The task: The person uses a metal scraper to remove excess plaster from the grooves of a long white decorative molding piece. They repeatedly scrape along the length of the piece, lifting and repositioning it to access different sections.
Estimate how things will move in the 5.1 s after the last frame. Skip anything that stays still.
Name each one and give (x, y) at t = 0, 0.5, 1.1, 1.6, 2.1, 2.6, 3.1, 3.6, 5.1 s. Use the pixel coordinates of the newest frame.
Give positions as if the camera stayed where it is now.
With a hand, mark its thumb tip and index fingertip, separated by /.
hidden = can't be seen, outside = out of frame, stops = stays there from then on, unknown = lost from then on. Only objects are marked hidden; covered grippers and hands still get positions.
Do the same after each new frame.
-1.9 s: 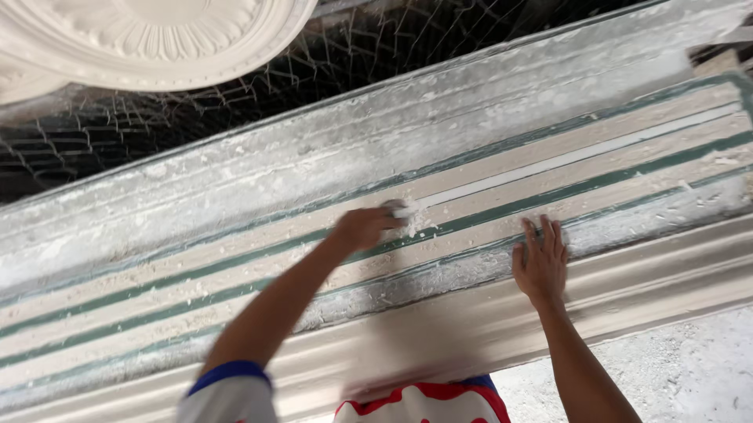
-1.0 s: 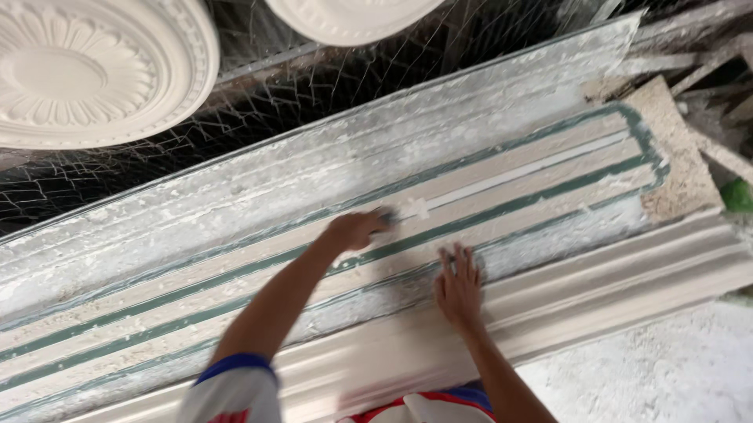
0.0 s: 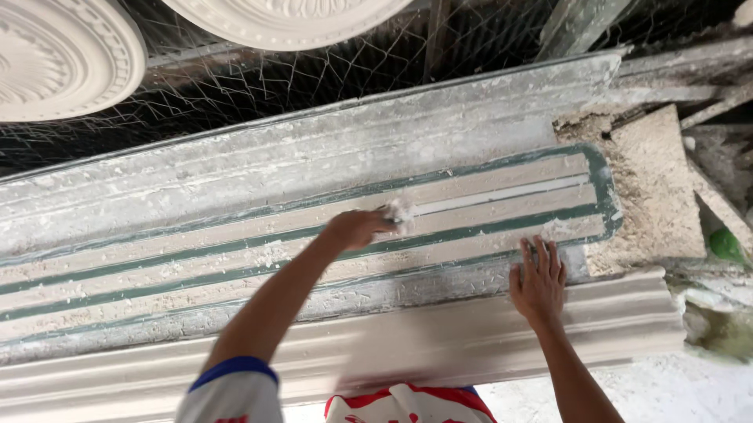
metal scraper: (386, 216) (358, 222) (411, 222) (394, 221) (444, 217) (556, 203) (537, 207) (575, 201) (501, 218)
left hand: (366, 237)/(395, 232) (339, 243)/(371, 234) (382, 238)/(416, 236) (373, 241)/(401, 234) (428, 233)/(455, 232) (540, 221)/(565, 219) (511, 224)/(542, 223) (557, 216)/(589, 213) (512, 216)/(507, 219)
right hand: (513, 270)/(522, 244) (512, 272)/(524, 246) (515, 277)/(529, 251) (513, 275)/(521, 249) (523, 280)/(531, 253) (517, 286)/(524, 261) (585, 278)/(593, 252) (579, 274)/(593, 250) (577, 268)/(587, 240)

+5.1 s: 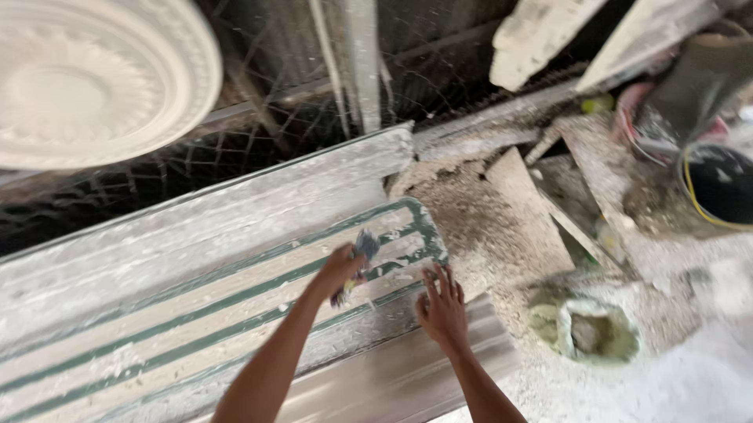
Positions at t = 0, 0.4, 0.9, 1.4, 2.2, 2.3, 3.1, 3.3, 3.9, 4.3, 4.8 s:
metal scraper: (356, 261) (296, 414) outside outside outside outside outside outside outside outside outside
left hand: (364, 257)/(363, 260) outside/(300, 417) outside outside outside outside outside outside outside outside outside
right hand: (422, 296)/(426, 270) (411, 298)/(412, 279) outside/(293, 422) outside outside outside outside outside outside outside outside

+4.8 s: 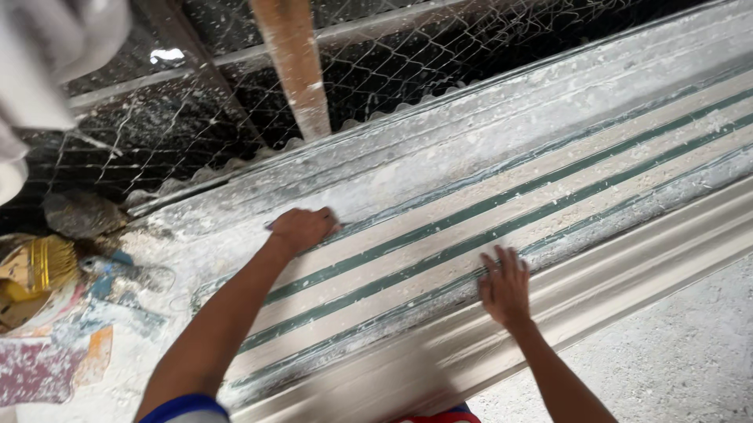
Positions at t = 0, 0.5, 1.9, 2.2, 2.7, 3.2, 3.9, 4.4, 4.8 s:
metal scraper: (329, 226) (469, 159) (449, 179) (459, 278) (378, 376) (326, 397) outside outside (241, 408)
left hand: (338, 229)/(327, 227) (475, 164)/(462, 159) (452, 184)/(444, 196) (458, 285)/(469, 286) (371, 380)/(381, 362) outside/(294, 412) outside outside outside/(221, 413)
right hand: (482, 275)/(484, 254) (489, 254)/(503, 228) (606, 185)/(612, 164) (558, 219)/(556, 204) (414, 351)/(409, 344) (342, 406)/(328, 386) outside/(220, 422) outside (415, 348)/(435, 310)

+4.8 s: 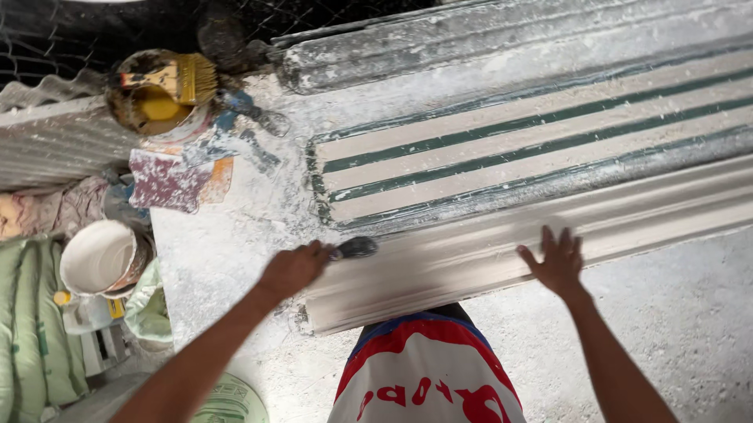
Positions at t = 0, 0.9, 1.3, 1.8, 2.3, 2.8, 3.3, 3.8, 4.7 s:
metal scraper: (346, 249) (428, 228) (351, 239) (439, 223) (498, 214) (559, 195) (580, 185) (579, 189) (722, 174)
left hand: (319, 263)/(327, 248) (402, 230)/(410, 220) (312, 235)/(335, 224) (410, 219)/(425, 211) (476, 209)/(480, 208) (534, 188)/(531, 186) (559, 179)/(562, 173) (559, 186)/(576, 175) (694, 169)/(702, 166)
right hand: (510, 249)/(537, 221) (524, 265)/(554, 241) (517, 264)/(546, 239) (519, 264)/(549, 240) (517, 261)/(547, 237) (512, 256)/(541, 232) (534, 253)/(551, 229) (694, 234)/(734, 213) (694, 237)/(727, 221)

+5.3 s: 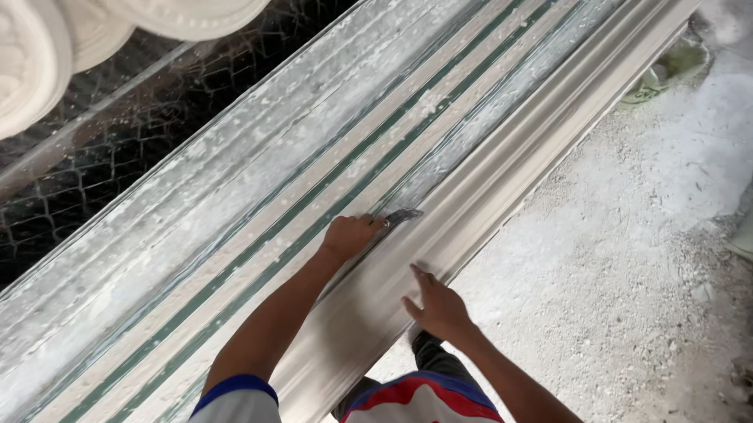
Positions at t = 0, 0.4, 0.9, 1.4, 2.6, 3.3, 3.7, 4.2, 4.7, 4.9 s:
metal scraper: (395, 219) (361, 262) (438, 192) (486, 153) (497, 137) (531, 107) (539, 98) (577, 60) (591, 48) (612, 27)
long white plaster cornice molding: (441, 241) (441, 241) (441, 241) (441, 241) (441, 241) (441, 241) (441, 241) (564, 117) (569, 113) (570, 109)
left hand: (367, 232)/(377, 220) (332, 279)/(346, 258) (414, 207)/(424, 198) (467, 163)/(472, 156) (476, 152)/(481, 139) (517, 118)/(517, 112) (521, 106)/(526, 98) (561, 67)/(565, 60) (577, 57)/(579, 49) (596, 38)/(593, 32)
right hand: (406, 301)/(420, 267) (460, 245)/(479, 201) (478, 211)/(488, 194) (514, 190)/(521, 163) (554, 138)/(555, 115) (557, 135)/(562, 111) (605, 97)/(615, 71) (620, 61)/(632, 44) (618, 66)/(628, 48) (620, 66)/(625, 56)

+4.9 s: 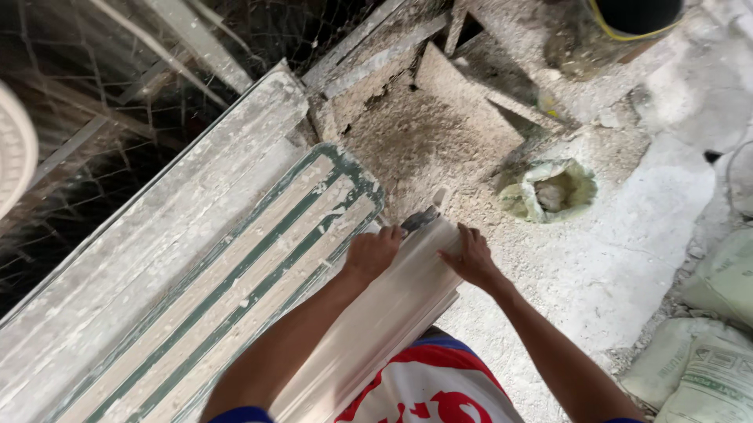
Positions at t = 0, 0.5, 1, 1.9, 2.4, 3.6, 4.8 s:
metal scraper: (413, 223) (409, 229) (381, 326) (540, 267) (490, 233) (462, 213) (534, 244)
long white plaster cornice molding: (365, 323) (373, 321) (321, 347) (324, 374) stops
left hand: (390, 240)/(390, 229) (398, 244)/(395, 230) (380, 354)/(378, 335) (436, 277)/(428, 263) (415, 249)/(400, 240) stops
right hand: (440, 255)/(460, 228) (439, 256)/(460, 224) (438, 249)/(459, 225) (560, 285)/(543, 271) (512, 243)/(503, 239) (485, 221)/(477, 215) (546, 248)/(536, 242)

